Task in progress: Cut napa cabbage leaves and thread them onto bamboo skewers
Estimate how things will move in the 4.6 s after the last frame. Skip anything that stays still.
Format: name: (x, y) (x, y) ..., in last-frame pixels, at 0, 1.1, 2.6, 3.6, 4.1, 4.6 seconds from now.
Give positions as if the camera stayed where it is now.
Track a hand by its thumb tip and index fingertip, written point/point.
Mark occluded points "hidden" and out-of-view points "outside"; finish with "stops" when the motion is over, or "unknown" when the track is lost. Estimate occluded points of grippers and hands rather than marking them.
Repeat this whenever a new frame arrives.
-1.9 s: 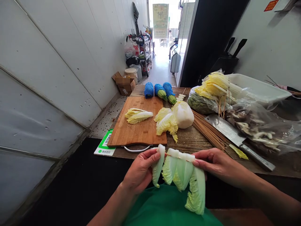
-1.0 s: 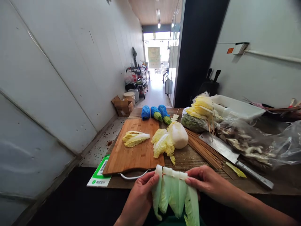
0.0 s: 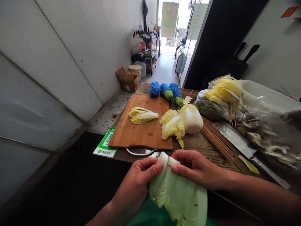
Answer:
bamboo skewer full of cabbage leaves: (178, 191) (188, 196) (196, 203) (168, 171) (168, 157) (170, 150)
left hand: (164, 165)/(169, 161) (171, 170)/(175, 168) (175, 171)/(178, 173) (155, 152)/(157, 150) (157, 148)/(160, 149) (155, 138)/(157, 140)
right hand: (170, 169)/(174, 172) (178, 173)/(178, 184) (186, 175)/(183, 187) (189, 174)/(181, 176) (197, 163)/(186, 165) (200, 155)/(189, 156)

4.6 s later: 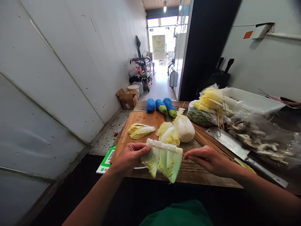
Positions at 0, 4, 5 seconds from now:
bamboo skewer full of cabbage leaves: (165, 158) (210, 98) (214, 96)
small napa cabbage leaf: (143, 132) (143, 132) (151, 121)
bunch of cut cabbage leaves: (137, 128) (137, 128) (145, 117)
left hand: (150, 148)/(152, 150) (137, 146)/(134, 139) (144, 122)/(146, 116)
right hand: (189, 159)/(183, 162) (208, 100)/(214, 94) (219, 151)/(217, 152)

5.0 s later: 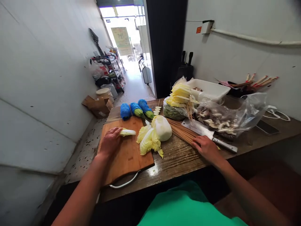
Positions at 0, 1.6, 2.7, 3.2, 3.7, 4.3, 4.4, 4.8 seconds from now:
bamboo skewer: hidden hidden (181, 153) (153, 146) (147, 160) (146, 157) stops
small napa cabbage leaf: hidden hidden hidden (127, 135) (120, 179) (117, 178) (119, 183) (134, 164)
small napa cabbage leaf: (127, 132) (127, 142) hidden (129, 128) (125, 133) stops
bunch of cut cabbage leaves: (120, 131) (115, 139) hidden (119, 128) stops
left hand: (120, 136)/(122, 128) (126, 152)/(121, 140) unknown
right hand: (193, 142)/(192, 143) (189, 131)/(187, 130) (175, 154)/(168, 148) (152, 148)/(146, 146) (146, 162)/(137, 159) (148, 160)/(137, 157) (150, 161)/(140, 160) (138, 162)/(138, 164)

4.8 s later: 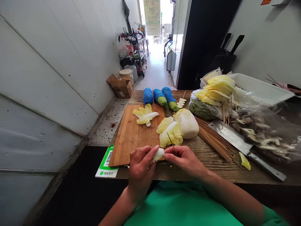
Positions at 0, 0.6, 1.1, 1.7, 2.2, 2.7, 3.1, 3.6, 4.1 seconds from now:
bamboo skewer: (175, 153) (166, 144) (176, 157) (188, 173) (189, 173) (191, 175) (193, 176) (195, 179) (196, 180)
small napa cabbage leaf: (158, 154) (167, 164) (147, 144) (151, 151) (154, 150) (155, 151) (155, 154) (156, 155) (157, 156)
left hand: (154, 159)/(159, 148) (162, 161)/(164, 159) (143, 155)/(141, 153) (151, 164)/(153, 162) (153, 163)/(155, 163) (155, 164)/(156, 164) (158, 167)/(158, 169) (159, 170)/(160, 172) (160, 172)/(161, 173)
right hand: (165, 156)/(162, 156) (157, 150)/(161, 155) (176, 154)/(169, 149) (174, 171)/(164, 165) (173, 169)/(163, 164) (175, 170)/(164, 164) (175, 173)/(165, 168) (176, 178)/(165, 171) (175, 177)/(164, 171)

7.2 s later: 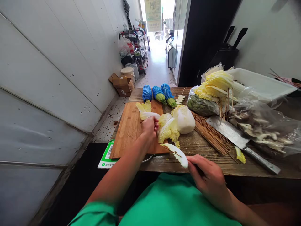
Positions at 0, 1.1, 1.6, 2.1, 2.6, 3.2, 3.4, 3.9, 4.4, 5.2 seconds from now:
bamboo skewer: (202, 172) (168, 161) (178, 168) (179, 168) (181, 169) (183, 173) (185, 175) (185, 175) (186, 175) (184, 168)
small napa cabbage leaf: (177, 154) (154, 151) (163, 157) (162, 157) (163, 158) (164, 160) (165, 162) (165, 162) (165, 163) (163, 158)
small napa cabbage leaf: (150, 116) (143, 150) (139, 150) (141, 150) (142, 151) (141, 153) (140, 153) (140, 153) (139, 154) (136, 149)
left hand: (152, 117)/(154, 117) (147, 159)/(149, 160) (140, 163)/(143, 161) (141, 162)/(144, 163) (142, 163)/(145, 163) (145, 164)/(147, 168) (145, 165)/(146, 169) (142, 165)/(146, 168) (142, 164)/(145, 169) (143, 161)/(144, 165)
right hand: (188, 165)/(181, 164) (159, 161)/(157, 162) (173, 169)/(171, 170) (172, 169)/(169, 171) (173, 170)/(171, 174) (174, 173)/(172, 176) (174, 174)/(172, 177) (174, 174)/(173, 177) (175, 175)/(174, 177) (172, 167)/(172, 171)

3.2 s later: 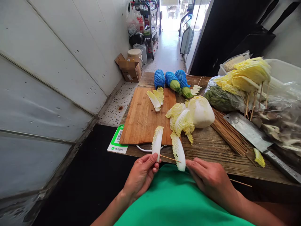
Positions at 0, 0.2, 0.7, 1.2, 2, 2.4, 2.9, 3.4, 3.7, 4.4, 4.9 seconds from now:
bamboo skewer: (200, 169) (203, 171) (204, 171) (205, 172) (204, 164) (200, 149) (203, 153) (202, 153) (198, 149) (184, 141) (190, 101)
small napa cabbage leaf: (178, 153) (179, 154) (179, 155) (180, 156) (179, 150) (175, 140) (176, 143) (173, 143) (170, 140) (167, 136) (165, 129)
small napa cabbage leaf: (157, 143) (157, 143) (158, 143) (158, 144) (154, 138) (150, 123) (152, 126) (154, 128) (155, 126) (151, 122) (163, 52)
left hand: (159, 155)/(159, 158) (159, 155)/(159, 159) (157, 155)/(159, 158) (156, 155)/(159, 159) (157, 151)/(158, 155) (151, 137)/(152, 143) (155, 141)/(155, 147) (157, 143)/(156, 149) (154, 137)/(158, 144) (154, 137)/(157, 141) (160, 108)/(162, 109)
right hand: (190, 167)/(186, 170) (190, 168)/(186, 171) (191, 169)/(187, 171) (192, 170)/(188, 171) (190, 161)/(187, 165) (189, 148)/(184, 151) (190, 151)/(185, 154) (185, 151)/(182, 155) (183, 147)/(178, 149) (178, 142)/(175, 134) (170, 108)/(166, 114)

